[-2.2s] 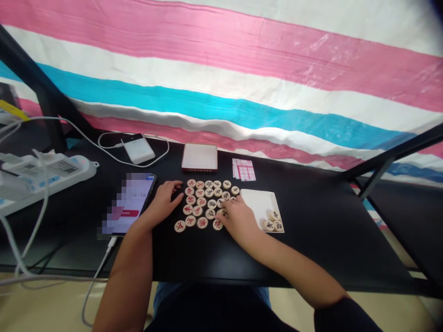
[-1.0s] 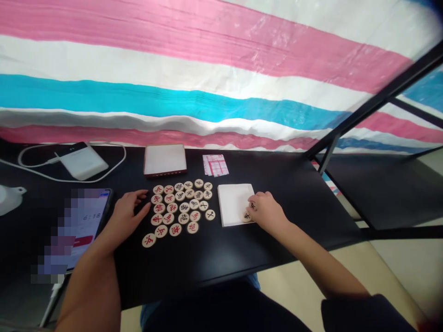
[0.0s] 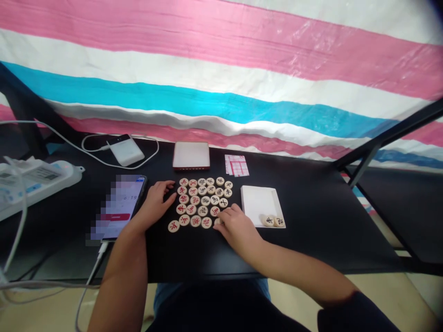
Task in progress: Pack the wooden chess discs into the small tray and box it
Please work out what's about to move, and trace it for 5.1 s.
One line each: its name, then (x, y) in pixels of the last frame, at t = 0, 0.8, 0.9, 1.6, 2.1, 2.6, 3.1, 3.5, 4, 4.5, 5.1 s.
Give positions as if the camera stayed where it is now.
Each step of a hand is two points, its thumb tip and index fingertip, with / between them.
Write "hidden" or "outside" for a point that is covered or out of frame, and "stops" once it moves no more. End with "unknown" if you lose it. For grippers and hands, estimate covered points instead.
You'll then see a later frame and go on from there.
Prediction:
small white tray: (263, 207) (263, 207) (263, 207) (263, 207) (263, 207) (263, 207) (268, 211) (273, 215) (277, 217) stops
right hand: (217, 224)/(218, 220) (266, 221)/(261, 213) (267, 222)/(264, 215) (231, 226)/(230, 219) (235, 187)/(235, 180) (276, 213)/(275, 211) (285, 226)/(282, 221) (286, 218)/(283, 220) (237, 189)/(238, 185) (251, 198)/(248, 195) (245, 193)/(244, 193)

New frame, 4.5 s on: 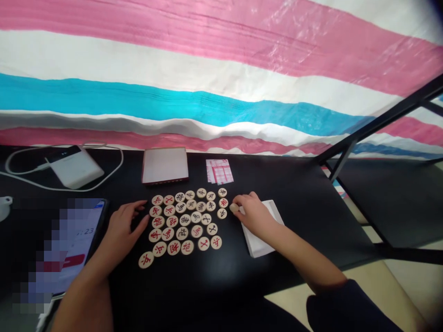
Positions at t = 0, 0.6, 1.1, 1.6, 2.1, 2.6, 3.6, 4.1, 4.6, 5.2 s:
small white tray: (264, 229) (264, 229) (264, 229) (264, 229) (279, 227) (253, 207) (251, 205) (253, 217) stops
folded pink and white chessboard sheet: (219, 172) (219, 172) (219, 172) (219, 172) (219, 172) (219, 172) (254, 209) (252, 233) stops
wooden disc with black character: (222, 192) (222, 192) (222, 192) (222, 192) (222, 192) (222, 192) (222, 192) (222, 192) (222, 192) (234, 202)
wooden disc with red character: (224, 203) (224, 203) (222, 206) (164, 261) stops
right hand: (237, 211)/(234, 207) (230, 206)/(230, 205) (219, 210)/(221, 210) (183, 262)/(180, 256) (257, 216)/(256, 221) (234, 181)/(234, 184) (264, 198)/(263, 193) (237, 231)/(237, 234) (222, 193)/(221, 188) (236, 206)/(234, 201)

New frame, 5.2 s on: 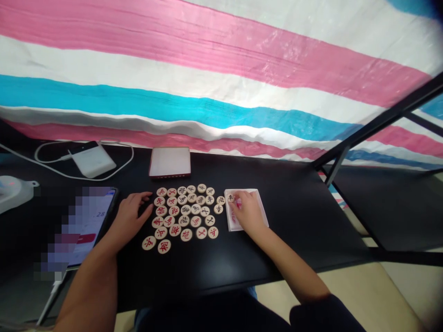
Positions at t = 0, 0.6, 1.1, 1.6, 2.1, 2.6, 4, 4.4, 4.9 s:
wooden disc with black character: (221, 200) (220, 200) (241, 194) (237, 194) stops
wooden disc with black character: (218, 208) (218, 208) (218, 208) (218, 208) (218, 208) (246, 196) stops
wooden disc with black character: (210, 220) (210, 220) (210, 220) (210, 220) (210, 220) (210, 220) (233, 204) (252, 194) (251, 193)
right hand: (233, 201)/(232, 196) (225, 204)/(217, 200) (246, 199)/(236, 192) (242, 200)/(240, 194) (225, 208)/(222, 202) (244, 199)/(246, 195) (232, 208)/(231, 203) (253, 197)/(250, 194) (206, 217)/(201, 210)

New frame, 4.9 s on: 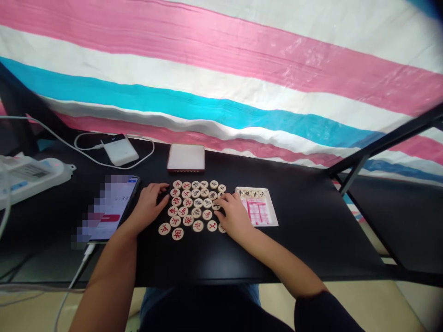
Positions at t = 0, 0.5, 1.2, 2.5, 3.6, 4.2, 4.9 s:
wooden disc with black character: (216, 205) (220, 205) (239, 200) stops
wooden disc with black character: (221, 195) (221, 195) (221, 195) (248, 199) stops
wooden disc with black character: (213, 195) (213, 195) (213, 195) (213, 195) (256, 201) stops
wooden disc with black character: (222, 188) (222, 188) (222, 188) (222, 188) (222, 188) (222, 185) (263, 201)
right hand: (217, 211)/(212, 204) (223, 209)/(220, 201) (245, 204)/(241, 204) (248, 203)/(245, 200) (258, 204)/(256, 201) (221, 188)/(220, 182) (260, 207)/(256, 203)

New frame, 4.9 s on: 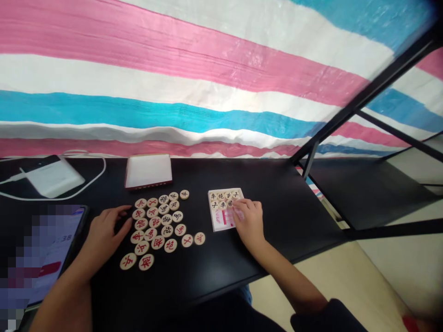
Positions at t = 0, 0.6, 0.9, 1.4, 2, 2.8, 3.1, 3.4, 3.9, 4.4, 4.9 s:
wooden disc with black character: (184, 195) (184, 195) (184, 194) (227, 205) hidden hidden hidden hidden hidden hidden hidden
wooden disc with black character: (177, 217) (177, 217) (177, 217) (177, 217) (177, 217) (223, 211) (220, 213) stops
wooden disc with black character: (174, 196) (174, 196) (174, 196) (174, 196) (174, 196) (174, 196) (174, 196) (174, 196) (192, 194) (233, 211) (232, 212)
right hand: (234, 209)/(231, 206) (230, 208)/(224, 204) (188, 203)/(181, 194) (219, 212)/(221, 207) (192, 219)/(188, 215) (225, 214)/(226, 212) (224, 212)/(226, 210) (184, 201)/(182, 196) (191, 195)/(191, 194) (236, 216)/(235, 210) (175, 214)/(175, 206)

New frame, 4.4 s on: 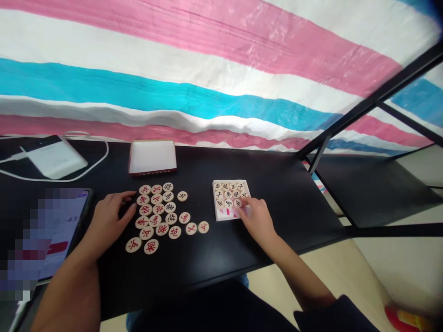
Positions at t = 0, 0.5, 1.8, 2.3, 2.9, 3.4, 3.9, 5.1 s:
wooden disc with black character: (167, 187) (167, 187) (167, 187) (181, 187) (223, 214) hidden hidden (220, 215)
wooden disc with black character: (168, 196) (168, 196) (168, 196) (168, 196) (168, 196) (168, 196) (182, 191) (229, 215)
right hand: (240, 207)/(239, 202) (179, 202)/(179, 194) (171, 193)/(174, 186) (180, 188)/(185, 183) (223, 214)/(222, 213) (192, 206)/(190, 205) (181, 194)/(185, 194) (165, 211)/(167, 205)

